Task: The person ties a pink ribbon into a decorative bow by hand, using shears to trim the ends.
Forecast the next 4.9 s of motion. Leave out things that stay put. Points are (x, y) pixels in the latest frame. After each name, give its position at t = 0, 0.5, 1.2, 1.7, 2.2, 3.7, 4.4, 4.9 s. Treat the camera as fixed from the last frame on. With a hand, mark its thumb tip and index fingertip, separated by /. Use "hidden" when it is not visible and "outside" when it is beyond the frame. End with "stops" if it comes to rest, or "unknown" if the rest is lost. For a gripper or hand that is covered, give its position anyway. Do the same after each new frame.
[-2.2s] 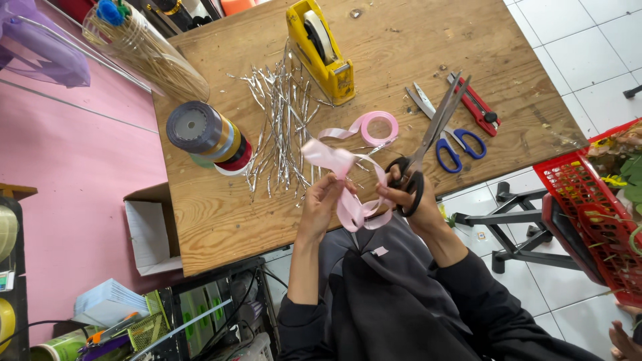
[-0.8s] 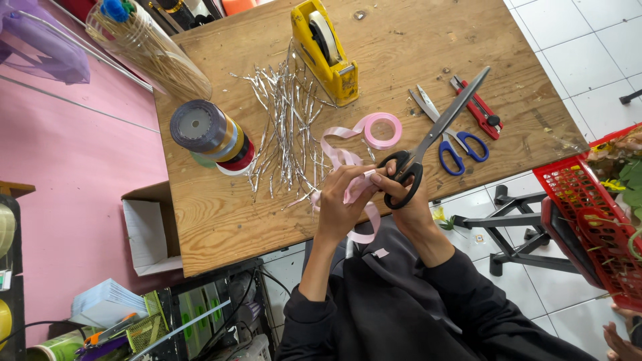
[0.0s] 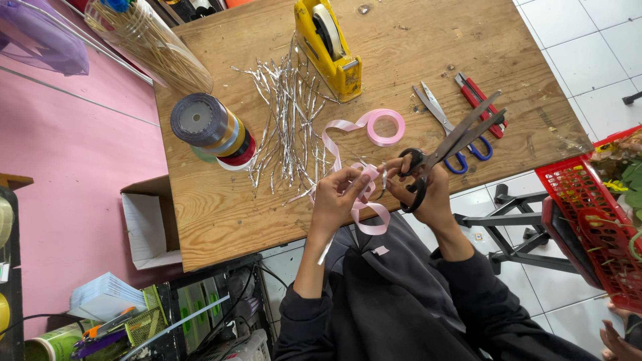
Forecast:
black-handled shears: (435, 158) (394, 169) (410, 171) (408, 170) (411, 170) (419, 144) (398, 223) (389, 218)
pink ribbon bow: (365, 191) (368, 191) (364, 197) (368, 192) (363, 186) (368, 187) (359, 183) (377, 198)
left hand: (370, 177)/(371, 182) (371, 174)/(370, 178) (377, 181)/(377, 184) (375, 185)/(369, 172) (379, 190)/(373, 187) (382, 187)/(382, 180) (360, 177)/(352, 153) (378, 190)/(367, 158)
right hand: (377, 185)/(401, 172) (372, 194)/(385, 182) (379, 181)/(396, 175) (381, 182)/(397, 176) (384, 179)/(399, 174) (374, 161)/(392, 163) (394, 246)/(404, 246) (400, 239)/(389, 249)

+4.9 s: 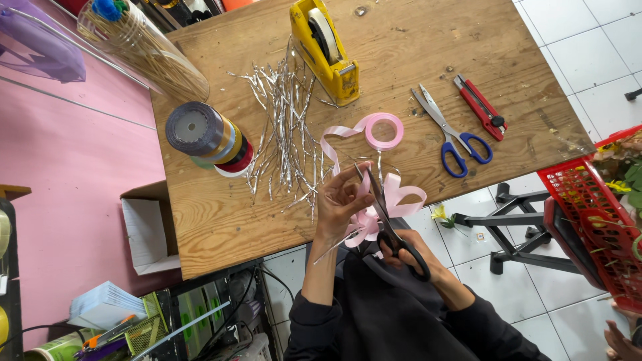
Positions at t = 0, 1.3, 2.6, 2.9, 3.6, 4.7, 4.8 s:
black-handled shears: (388, 226) (375, 204) (413, 197) (382, 199) (393, 165) (400, 205) (400, 203)
pink ribbon bow: (375, 206) (368, 188) (357, 186) (355, 186) (366, 191) (374, 190) (375, 189)
left hand: (377, 197)/(365, 165) (377, 190)/(363, 159) (357, 166)/(325, 138) (356, 162)/(326, 138) (377, 188)/(380, 170) (378, 191)/(354, 157) (377, 190)/(352, 155)
right hand: (399, 248)/(388, 257) (380, 213)/(369, 233) (379, 219)/(393, 208) (357, 214)/(373, 206) (373, 197)/(385, 183) (413, 218)/(388, 242) (412, 216)/(390, 241)

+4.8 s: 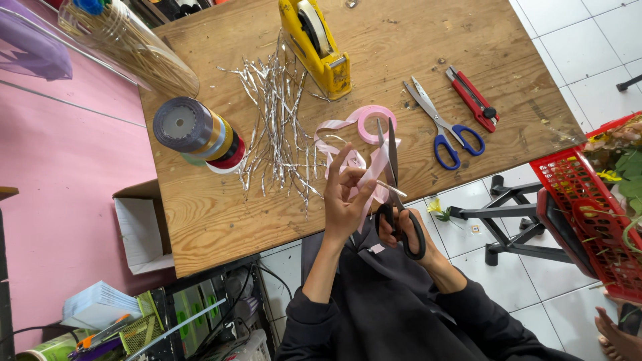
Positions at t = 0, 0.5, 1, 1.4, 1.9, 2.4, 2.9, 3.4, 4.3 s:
black-handled shears: (394, 195) (390, 190) (388, 186) (405, 178) (422, 163) (387, 158) (413, 135) (392, 112) (392, 105)
pink ribbon bow: (369, 180) (366, 186) (366, 185) (357, 181) (356, 194) (355, 194) (355, 182) (334, 184) (322, 178)
left hand: (372, 182)/(345, 147) (367, 183)/(345, 144) (365, 188)/(347, 144) (356, 179)/(330, 140) (323, 190)/(322, 148) (368, 202)/(352, 196) (361, 193)/(343, 197) (332, 191)/(334, 187) (328, 176)/(327, 174)
right hand: (407, 207)/(385, 233) (398, 201)/(385, 228) (394, 194)/(383, 220) (390, 196)/(382, 202) (372, 178)/(386, 176) (358, 172)/(370, 172) (389, 151)/(405, 150) (391, 137)/(408, 126) (386, 149)/(388, 134)

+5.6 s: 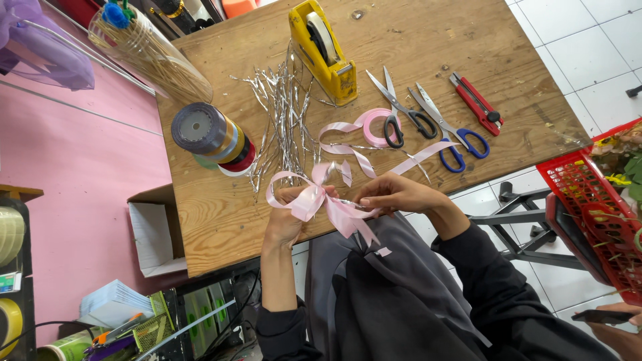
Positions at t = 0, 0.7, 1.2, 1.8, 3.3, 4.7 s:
pink ribbon bow: (321, 197) (340, 204) (346, 198) (349, 195) (352, 190) (430, 57)
left hand: (324, 193)/(328, 187) (344, 210)/(339, 206) (349, 203)/(346, 201) (354, 202)/(348, 195) (354, 191)/(347, 190) (360, 183)/(366, 174)
right hand: (364, 204)/(356, 205) (409, 157)/(393, 179) (371, 178)/(376, 192) (398, 182)/(401, 171) (390, 205)/(386, 181) (372, 183)/(373, 163)

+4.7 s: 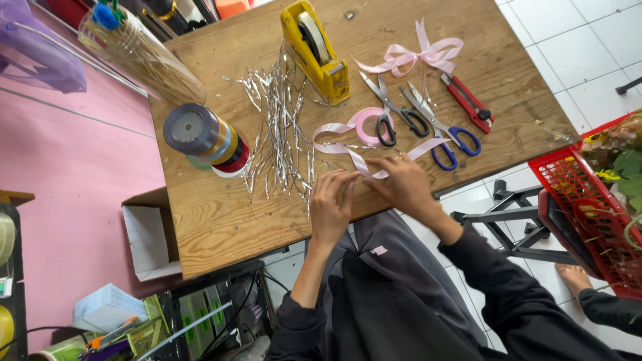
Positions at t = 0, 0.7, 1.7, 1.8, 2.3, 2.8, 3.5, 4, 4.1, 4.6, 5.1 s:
pink ribbon roll: (374, 126) (374, 126) (374, 126) (374, 126) (374, 126) (374, 126) (374, 126) (374, 126) (374, 126) (380, 137) (385, 146)
left hand: (353, 183)/(359, 174) (302, 162)/(305, 154) (381, 210)/(386, 209) (364, 200)/(385, 199) (347, 178)/(343, 166) (372, 198)/(358, 172) (370, 203)/(344, 158) (358, 196)/(332, 159) (351, 203)/(323, 164) (263, 221)/(208, 199) (234, 230)/(178, 215)
right hand: (366, 183)/(366, 164) (393, 178)/(401, 170) (382, 216)/(385, 210) (381, 222)/(382, 215) (401, 288)/(403, 294) (370, 199)/(371, 171) (368, 194)/(378, 158) (365, 186)/(355, 178) (373, 163)/(359, 148) (381, 150)/(380, 147) (376, 173)/(381, 154)

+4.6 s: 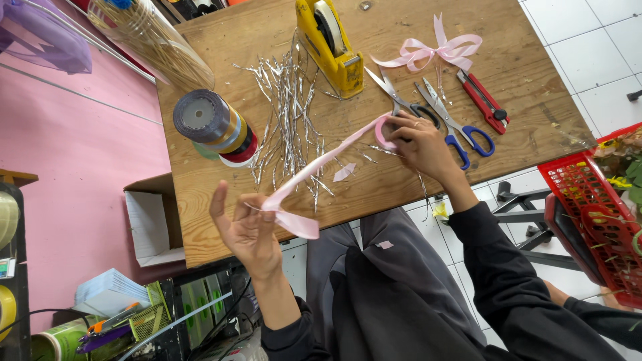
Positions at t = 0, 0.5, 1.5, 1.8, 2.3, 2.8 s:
pink ribbon roll: (391, 131) (395, 141) (391, 147) (389, 148) (392, 141) (396, 141)
left hand: (271, 211)/(217, 186) (242, 218)/(186, 201) (197, 258)/(136, 219) (127, 247)/(64, 220) (133, 299)/(69, 279) (316, 207)/(291, 176)
right hand: (391, 144)/(391, 141) (385, 168)/(391, 149) (376, 166)/(378, 150) (374, 167)/(384, 156) (382, 161)/(385, 141) (463, 301)/(397, 276)

